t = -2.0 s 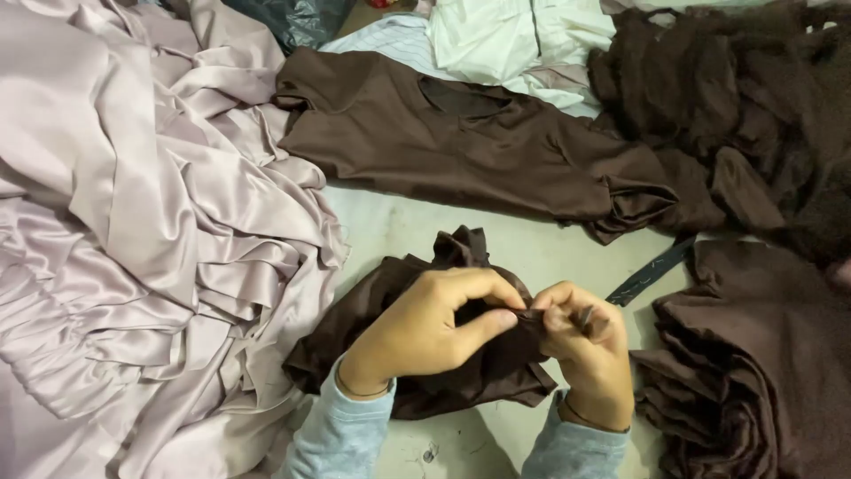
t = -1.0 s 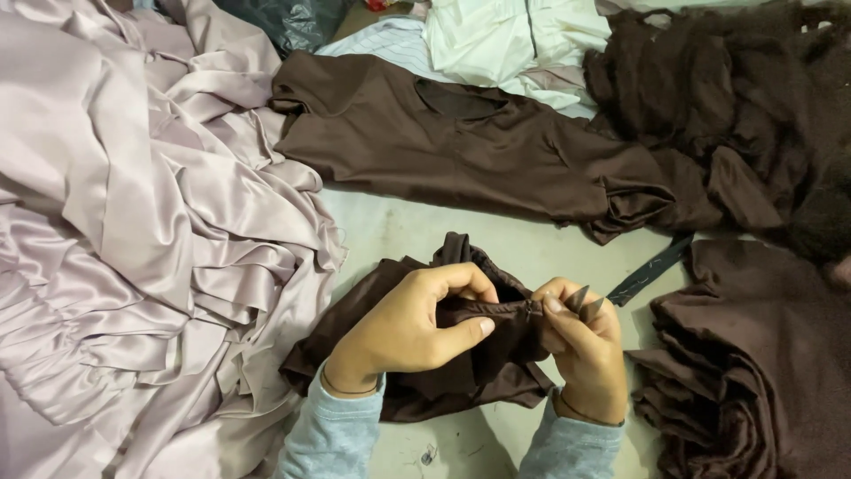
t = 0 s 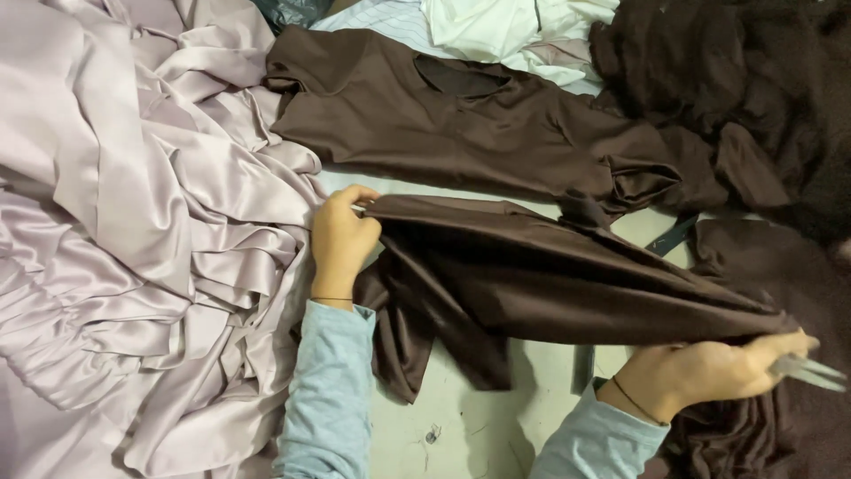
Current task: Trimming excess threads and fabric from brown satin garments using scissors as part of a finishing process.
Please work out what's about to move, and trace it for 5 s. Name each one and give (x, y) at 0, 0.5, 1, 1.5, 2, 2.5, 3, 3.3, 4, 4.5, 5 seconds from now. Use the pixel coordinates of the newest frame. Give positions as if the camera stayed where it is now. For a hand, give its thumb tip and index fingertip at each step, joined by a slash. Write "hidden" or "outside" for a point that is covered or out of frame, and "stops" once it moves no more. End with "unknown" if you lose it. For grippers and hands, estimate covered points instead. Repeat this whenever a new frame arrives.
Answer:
brown satin top: (519, 279) (496, 302) (458, 290) (490, 314) (477, 306) (473, 301) (474, 308) (474, 307) (546, 322) (507, 277) (471, 252)
red-handled thread snips: (800, 370) (743, 305) (494, 281) (573, 253) (564, 265) (576, 256) (556, 264) (571, 264) (804, 430) (736, 305) (566, 274)
left hand: (364, 224)/(379, 199) (305, 167)/(345, 167) (384, 200)/(410, 185) (508, 269)/(500, 224) (451, 209)/(457, 228) (426, 200)/(434, 219) (409, 195)/(417, 203) (418, 202)/(424, 200) (470, 289)/(461, 258) (435, 217)/(419, 179) (401, 177)/(457, 159)
right hand: (811, 339)/(777, 315) (745, 277)/(731, 270) (458, 283)/(471, 255) (552, 236)/(532, 249) (515, 268)/(520, 258) (560, 245)/(542, 243) (513, 269)/(515, 260) (551, 267)/(547, 256) outside (697, 266)/(682, 269) (524, 272)/(539, 283)

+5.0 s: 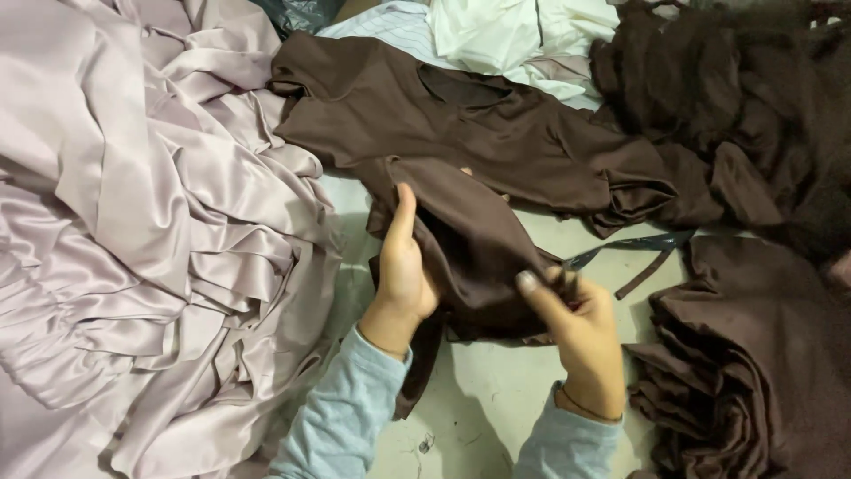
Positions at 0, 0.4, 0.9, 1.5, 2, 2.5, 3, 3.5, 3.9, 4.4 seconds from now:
brown satin top: (472, 259) (465, 232) (486, 266) (482, 261) (478, 274) (464, 238) (482, 290) (478, 289) (480, 299) (496, 284)
red-handled thread snips: (565, 283) (607, 272) (587, 267) (590, 276) (583, 261) (578, 278) (584, 287) (547, 283) (543, 289) (564, 281)
left hand: (405, 184)/(460, 167) (548, 339)/(518, 265) (467, 210)/(481, 207) (468, 219)/(486, 215) (507, 255)/(511, 252) (515, 287)/(520, 290) (509, 263)/(516, 255) (497, 266)/(505, 263) (510, 274)/(521, 276) (498, 265)/(518, 248)
right hand: (524, 280)/(538, 291) (584, 248)/(572, 269) (549, 251)/(545, 247) (579, 249)/(551, 281) (561, 246)/(542, 253) (530, 267)/(526, 266) (616, 269)/(567, 221) (556, 286)/(538, 264) (529, 291)/(543, 267) (546, 281)/(564, 257)

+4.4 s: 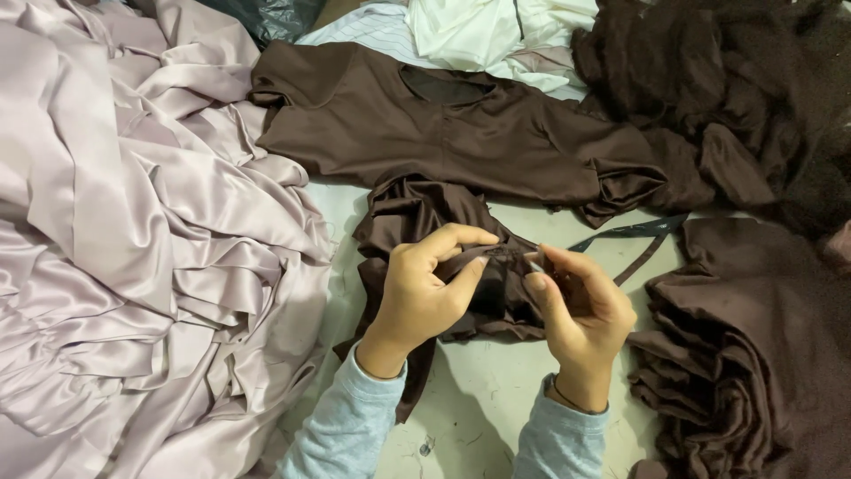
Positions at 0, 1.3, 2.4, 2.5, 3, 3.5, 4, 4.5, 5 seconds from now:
brown satin top: (479, 279) (506, 255) (453, 268) (449, 260) (456, 273) (458, 263) (453, 266) (442, 360) (456, 369)
red-handled thread snips: (548, 273) (710, 293) (532, 329) (519, 338) (511, 380) (491, 334) (486, 341) (527, 386) (581, 445)
left hand: (480, 260)/(498, 242) (434, 279)/(426, 232) (422, 384)/(366, 297) (397, 376)/(396, 352) (357, 359)/(370, 392) (369, 363)/(370, 361) (302, 354)/(298, 346) outside/(460, 441) (355, 344)/(367, 325)
right hand: (531, 273)/(547, 249) (686, 259)/(762, 287) (509, 320)/(513, 305) (498, 335)/(502, 318) (497, 374)/(508, 354) (483, 338)/(488, 334) (489, 349)/(488, 327) outside (566, 417)/(544, 408)

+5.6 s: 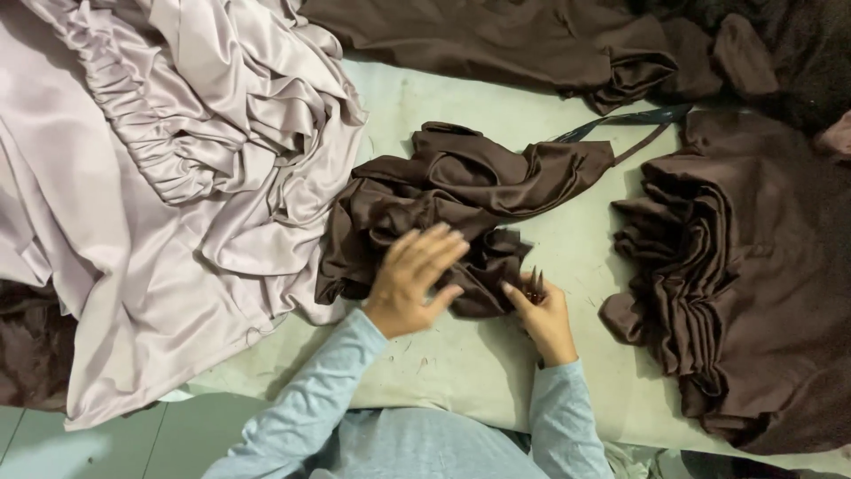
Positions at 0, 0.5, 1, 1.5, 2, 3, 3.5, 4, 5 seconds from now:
brown satin top: (452, 206) (444, 234) (457, 245) (465, 257) outside (426, 194) (423, 206) (429, 192) (458, 233)
red-handled thread snips: (535, 287) (539, 333) (549, 311) (537, 213) (536, 238) (533, 293) (521, 267) (510, 241) (528, 233)
left hand: (461, 288)/(468, 245) (458, 374)/(472, 372) (368, 255)/(357, 218) (398, 242)/(398, 219) unknown
right hand: (504, 285)/(508, 278) (511, 352)/(513, 289) (531, 324)/(523, 318) (533, 221)/(534, 197) (764, 86)/(733, 78) (513, 293)/(532, 262) (491, 345)/(478, 335) (481, 244)/(517, 218) (519, 236)/(532, 223)

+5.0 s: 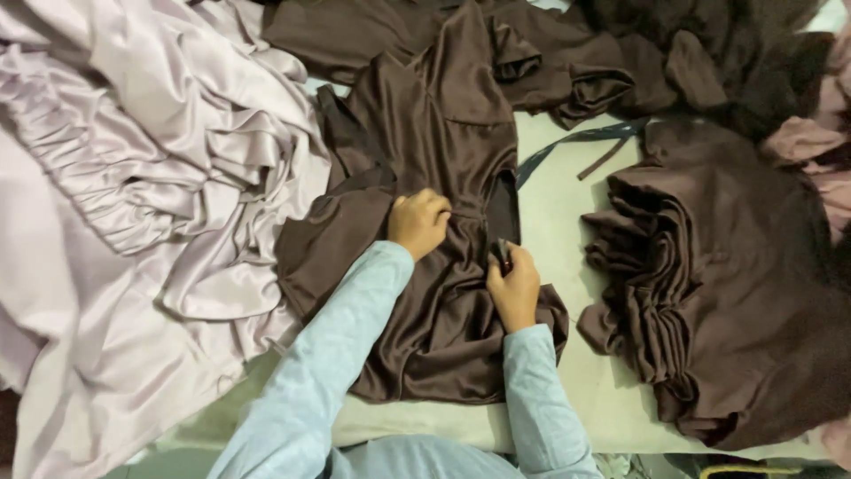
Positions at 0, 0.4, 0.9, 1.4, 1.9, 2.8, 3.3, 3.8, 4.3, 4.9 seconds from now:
brown satin top: (432, 259) (413, 245) (492, 207) (500, 201) (490, 191) (487, 126) (482, 123) (485, 141) (479, 118) (479, 123)
red-handled thread snips: (501, 255) (503, 262) (650, 212) (473, 349) (581, 228) (532, 155) (597, 131) (641, 135) (534, 158) (520, 155)
left hand: (446, 216)/(445, 212) (343, 314)/(349, 305) (402, 361)/(408, 347) (416, 277)/(418, 277) (461, 189)/(448, 211) (466, 164)/(470, 162) (444, 149)/(449, 138) (431, 146)/(424, 145) (446, 149)/(427, 137) (459, 143)/(472, 134)
right hand: (492, 259)/(505, 246) (494, 266)/(491, 257) (632, 197)/(661, 194) (458, 357)/(472, 338) (549, 226)/(546, 212) (507, 154)/(503, 171) (569, 129)/(564, 142) (618, 125)/(611, 154) (507, 149)/(514, 107) (491, 155)/(489, 143)

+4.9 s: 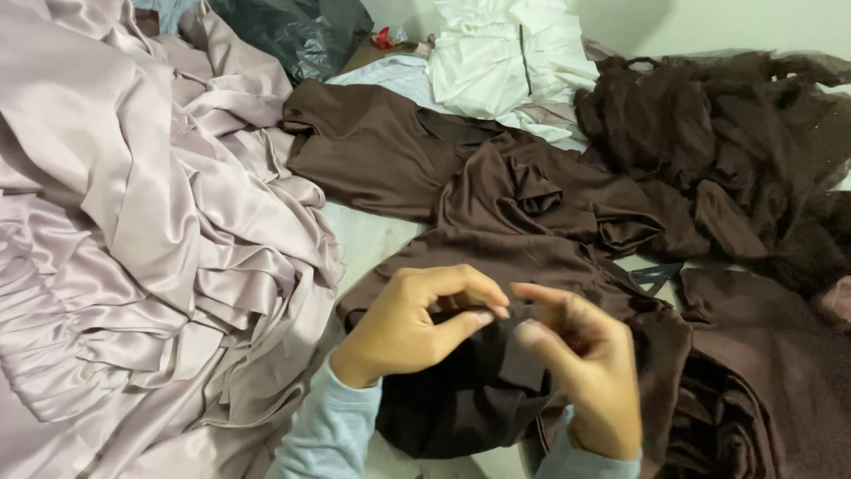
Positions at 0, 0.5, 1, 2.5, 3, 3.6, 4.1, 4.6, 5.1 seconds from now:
brown satin top: (512, 293) (510, 293) (511, 283) (517, 294) (532, 280) (535, 279) (539, 280) (520, 288) (517, 286)
red-handled thread snips: (558, 326) (685, 312) (678, 310) (601, 287) (565, 334) (551, 333) (551, 329) (629, 342) (582, 337)
left hand: (487, 312)/(503, 305) (433, 287)/(438, 276) (412, 241)/(419, 234) (468, 286)/(433, 282) (477, 295)/(441, 290) (490, 300)/(451, 295) (493, 304)/(451, 298) (477, 322)/(457, 313) (483, 296)/(456, 296)
right hand: (523, 323)/(520, 305) (642, 292)/(642, 308) (633, 286)/(630, 293) (597, 300)/(611, 252) (541, 332)/(563, 304) (533, 331)/(556, 304) (539, 328)/(555, 307) (576, 316)/(584, 309) (558, 325)/(583, 269)

